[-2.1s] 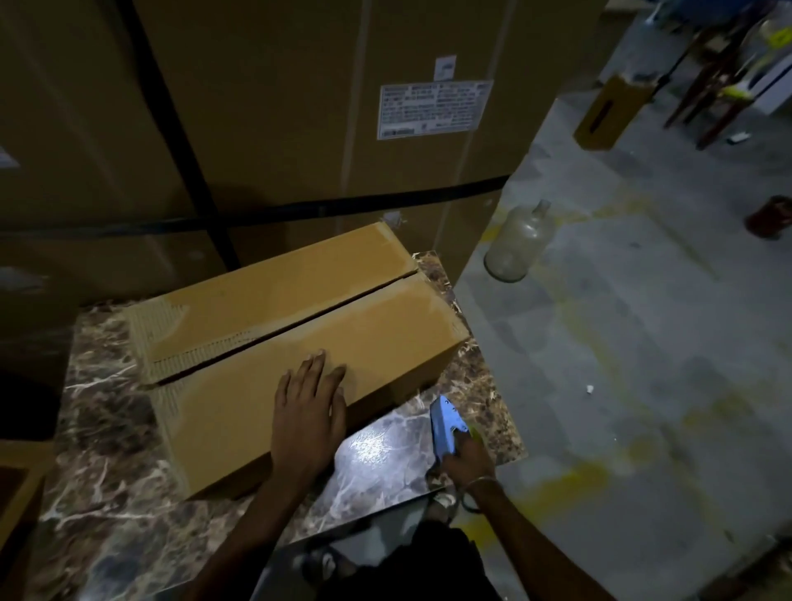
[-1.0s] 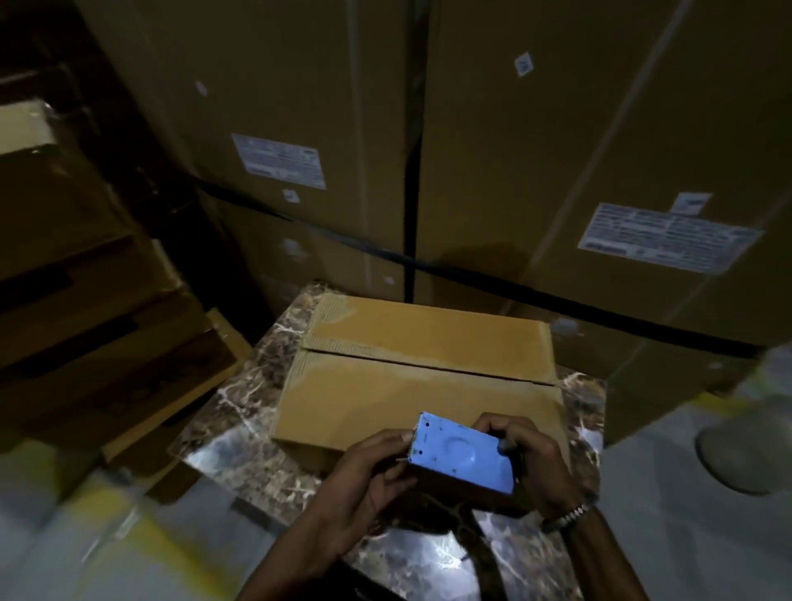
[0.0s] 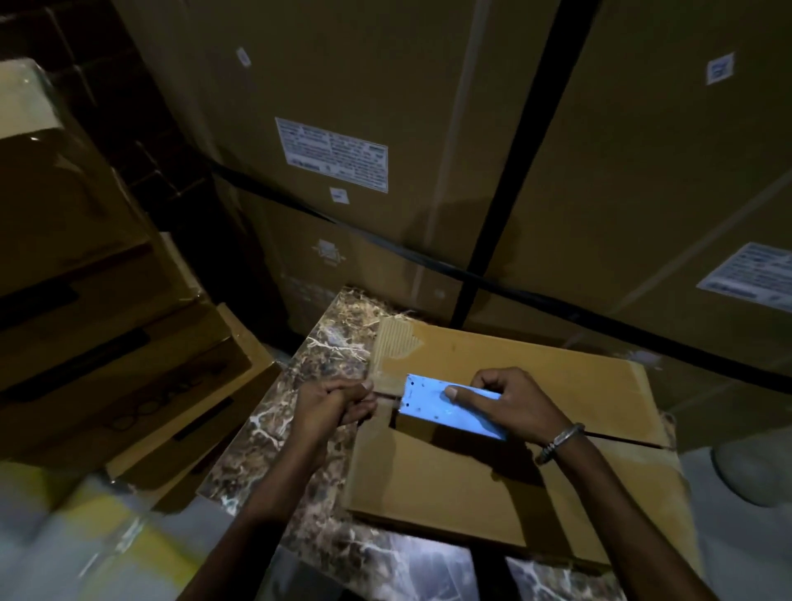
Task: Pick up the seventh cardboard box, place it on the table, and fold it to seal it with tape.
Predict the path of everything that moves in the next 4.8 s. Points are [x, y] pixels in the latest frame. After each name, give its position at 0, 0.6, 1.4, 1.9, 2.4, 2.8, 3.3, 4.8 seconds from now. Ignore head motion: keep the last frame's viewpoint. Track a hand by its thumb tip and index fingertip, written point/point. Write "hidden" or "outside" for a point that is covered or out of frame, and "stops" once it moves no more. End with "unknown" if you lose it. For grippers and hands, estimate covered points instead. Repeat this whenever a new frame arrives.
brown cardboard box: [514, 440] [514, 440] [497, 433] [489, 432] [452, 438] [453, 442] [463, 450] [469, 458]
blue tape dispenser: [452, 408] [410, 389] [483, 398] [500, 413] [459, 417] [460, 417] [496, 435] [664, 544]
left hand: [366, 391]/[367, 392] [349, 396]/[338, 395] [370, 365]/[375, 379] [365, 357]/[365, 367] [359, 353]/[356, 330] [413, 388]/[388, 361] [410, 390]/[390, 362] [510, 443]/[468, 411]
right hand: [448, 385]/[477, 407] [401, 372]/[435, 381] [471, 377]/[498, 400] [485, 396]/[518, 415] [455, 396]/[498, 424] [457, 397]/[480, 412] [494, 416]/[511, 427] [666, 526]/[700, 555]

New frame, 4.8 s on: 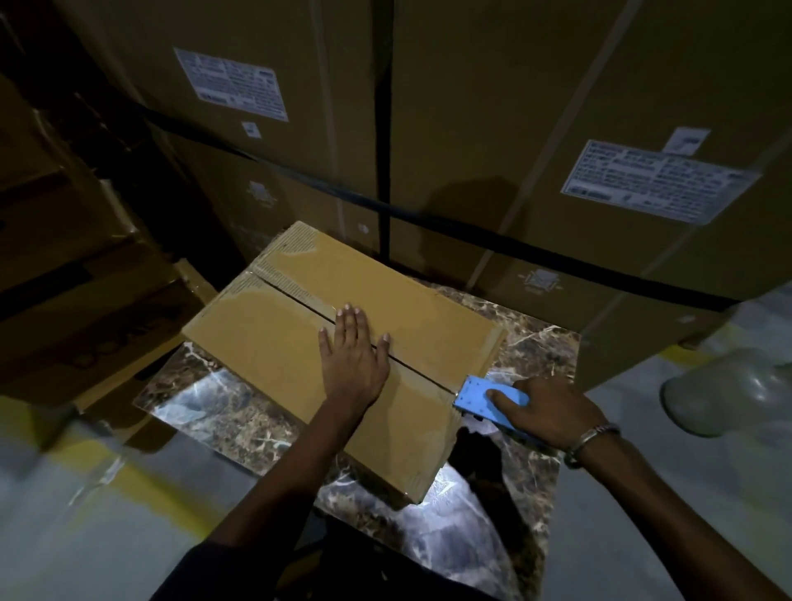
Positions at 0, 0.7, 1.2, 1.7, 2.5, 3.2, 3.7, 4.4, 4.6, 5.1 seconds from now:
brown cardboard box: [346, 349] [339, 342] [341, 342] [338, 339] [343, 334] [353, 353] [356, 346] [334, 334] [336, 336] [335, 358]
blue tape dispenser: [493, 404] [517, 418] [509, 430] [513, 452] [505, 437] [498, 444] [498, 444] [498, 443] [504, 445] [550, 428]
left hand: [383, 336]/[354, 314] [447, 370]/[418, 336] [475, 395]/[425, 335] [477, 394]/[426, 335] [503, 417]/[513, 376] [295, 273]/[268, 255] [265, 240]/[263, 269] [387, 470]/[413, 399] [391, 485]/[421, 418] [451, 441]/[455, 418]
right hand: [493, 388]/[523, 413] [518, 408]/[556, 429] [499, 416]/[544, 441] [509, 436]/[549, 471] [503, 434]/[506, 455] [460, 358]/[495, 366] [457, 349]/[472, 358] [474, 464]/[494, 469] [493, 464]/[510, 463] [549, 436]/[535, 418]

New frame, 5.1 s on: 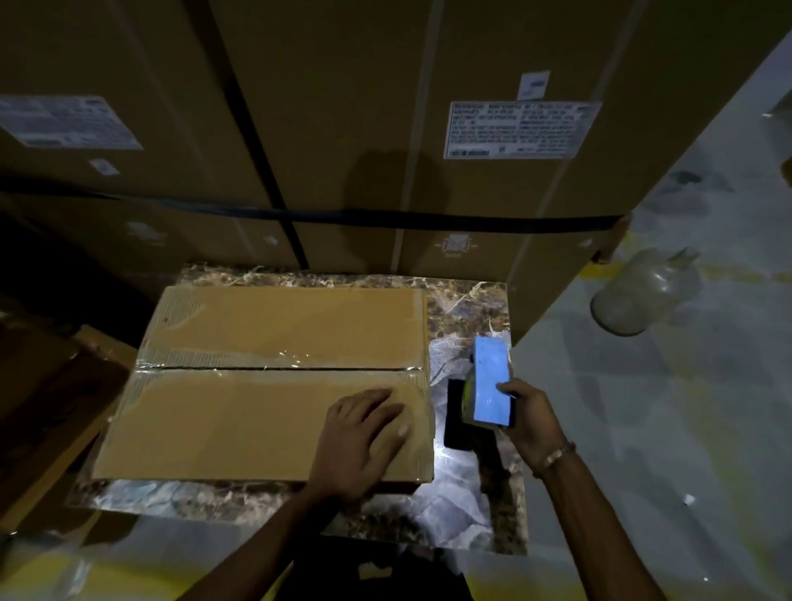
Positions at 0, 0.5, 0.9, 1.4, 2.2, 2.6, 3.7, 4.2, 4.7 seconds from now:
brown cardboard box: [275, 379] [275, 379] [275, 379] [275, 379] [275, 379] [275, 379] [291, 377] [286, 381] [270, 376]
blue tape dispenser: [490, 382] [456, 406] [439, 380] [430, 355] [428, 322] [430, 323] [441, 383] [441, 474] [441, 479]
left hand: [404, 427]/[404, 403] [434, 359]/[443, 370] [423, 345]/[437, 354] [411, 328]/[419, 330] [422, 292]/[425, 293] [441, 282]/[442, 293] [439, 337]/[427, 343] [442, 331]/[421, 341] [439, 400]/[426, 409]
right hand: [493, 388]/[478, 376] [476, 399]/[485, 423] [462, 370]/[484, 385] [435, 339]/[464, 384] [434, 309]/[437, 347] [433, 303]/[441, 340] [443, 357]/[450, 382] [450, 445]/[464, 497] [446, 447]/[451, 481]

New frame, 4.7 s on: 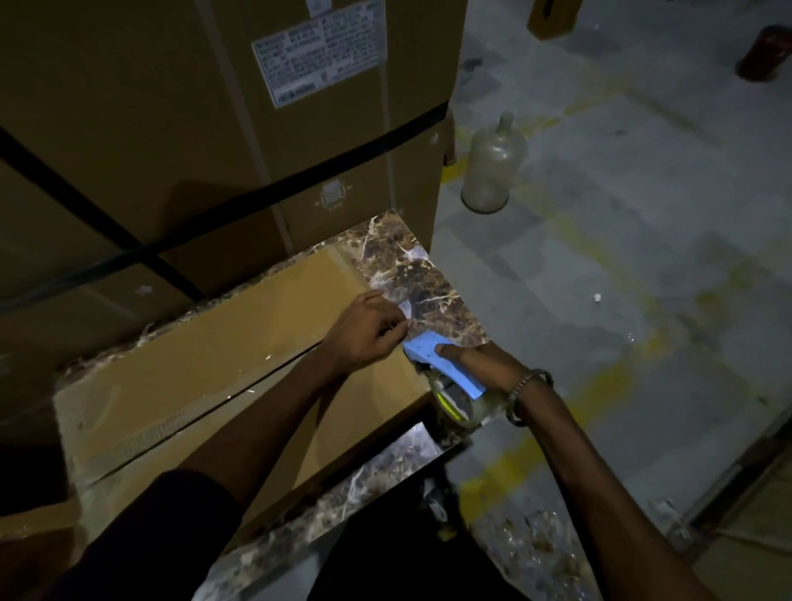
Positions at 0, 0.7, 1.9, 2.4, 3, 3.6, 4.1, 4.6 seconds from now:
brown cardboard box: [241, 403] [246, 408] [254, 407] [253, 406] [248, 401] [286, 380] [244, 397] [276, 359]
blue tape dispenser: [445, 369] [472, 428] [477, 438] [496, 372] [482, 376] stops
left hand: [405, 319]/[399, 333] [439, 370]/[434, 380] [448, 375]/[432, 387] [441, 394]/[427, 395] [427, 344]/[417, 347] [381, 234]/[351, 260] [349, 316]/[344, 295] [206, 440]/[178, 418]
right hand: [434, 346]/[452, 370] [464, 405]/[492, 438] [470, 406]/[476, 424] [486, 380]/[501, 386] [442, 353]/[437, 343] [415, 356]/[411, 343] [378, 321]/[394, 295] [365, 255]/[377, 237]

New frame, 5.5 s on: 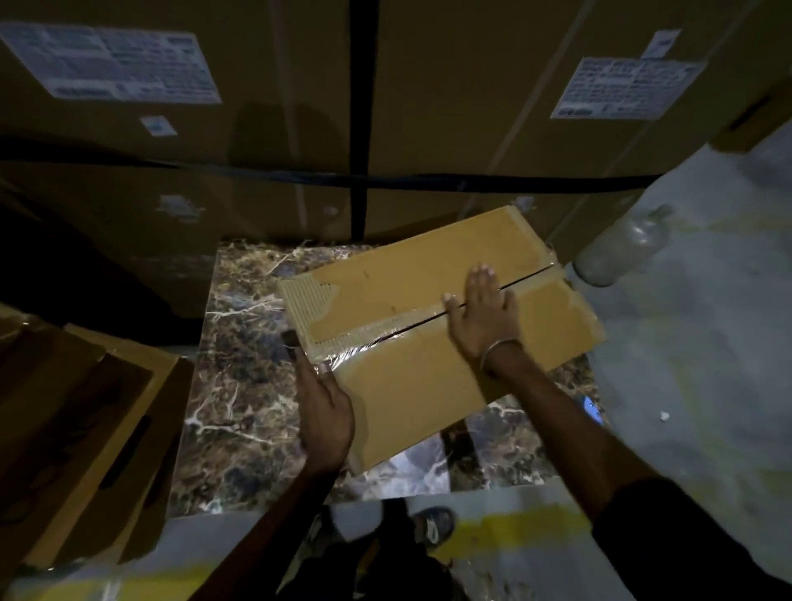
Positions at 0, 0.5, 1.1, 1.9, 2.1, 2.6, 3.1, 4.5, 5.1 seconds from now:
blue tape dispenser: [593, 411] [593, 411] [591, 420] [582, 383] [517, 371] [374, 361] [298, 329] [289, 330] [305, 381]
left hand: [323, 364]/[296, 345] [325, 366]/[299, 345] [546, 436]/[559, 427] [552, 334]/[567, 346] [481, 314]/[491, 324] [336, 321]/[341, 321] [268, 271]/[266, 273] [317, 252]/[316, 285] [307, 265]/[300, 264]
right hand: [449, 296]/[474, 272] [472, 308]/[511, 296] [571, 443]/[589, 448] [594, 396]/[590, 395] [536, 382]/[533, 386] [374, 356]/[380, 360] [291, 329]/[312, 347] [285, 329]/[297, 350] [298, 371]/[322, 400]

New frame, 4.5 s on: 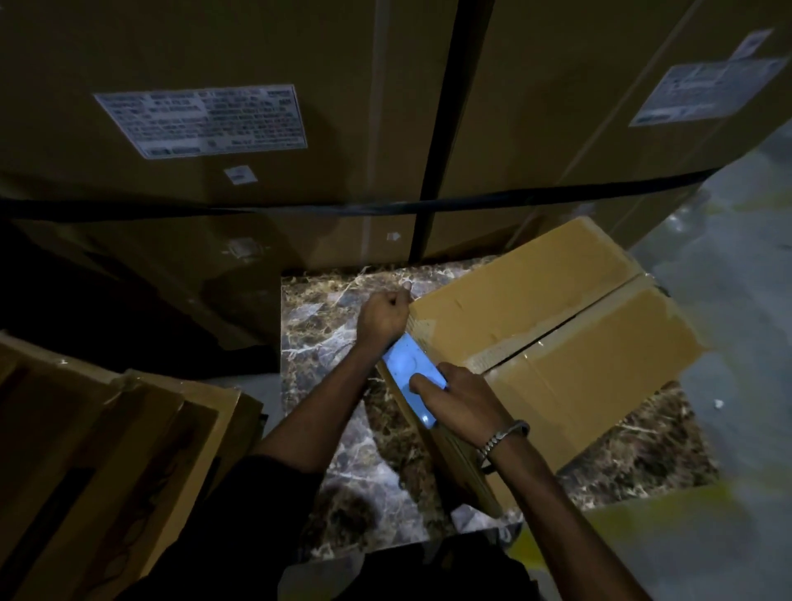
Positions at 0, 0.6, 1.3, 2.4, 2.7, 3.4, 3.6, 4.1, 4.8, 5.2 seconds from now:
brown cardboard box: [544, 353] [550, 355] [560, 357] [558, 376] [545, 362] [539, 368] [539, 365] [542, 368] [572, 365] [564, 365]
blue tape dispenser: [415, 377] [440, 430] [516, 540] outside outside outside outside [617, 525] [663, 442] [687, 484]
left hand: [405, 286]/[405, 320] [401, 301]/[387, 299] [404, 314]/[388, 311] [462, 378]/[426, 355] [535, 447]/[497, 402] [512, 441]/[501, 404] [517, 439]/[508, 408] [525, 487]/[521, 440] [529, 467]/[495, 427] [469, 439]/[427, 422]
right hand: [412, 377]/[432, 398] [429, 419]/[463, 448] [509, 528]/[503, 524] [545, 592]/[530, 581] [543, 596]/outside [533, 595]/outside outside [616, 519]/[615, 522] [649, 449]/[650, 449] [524, 422]/[533, 386]

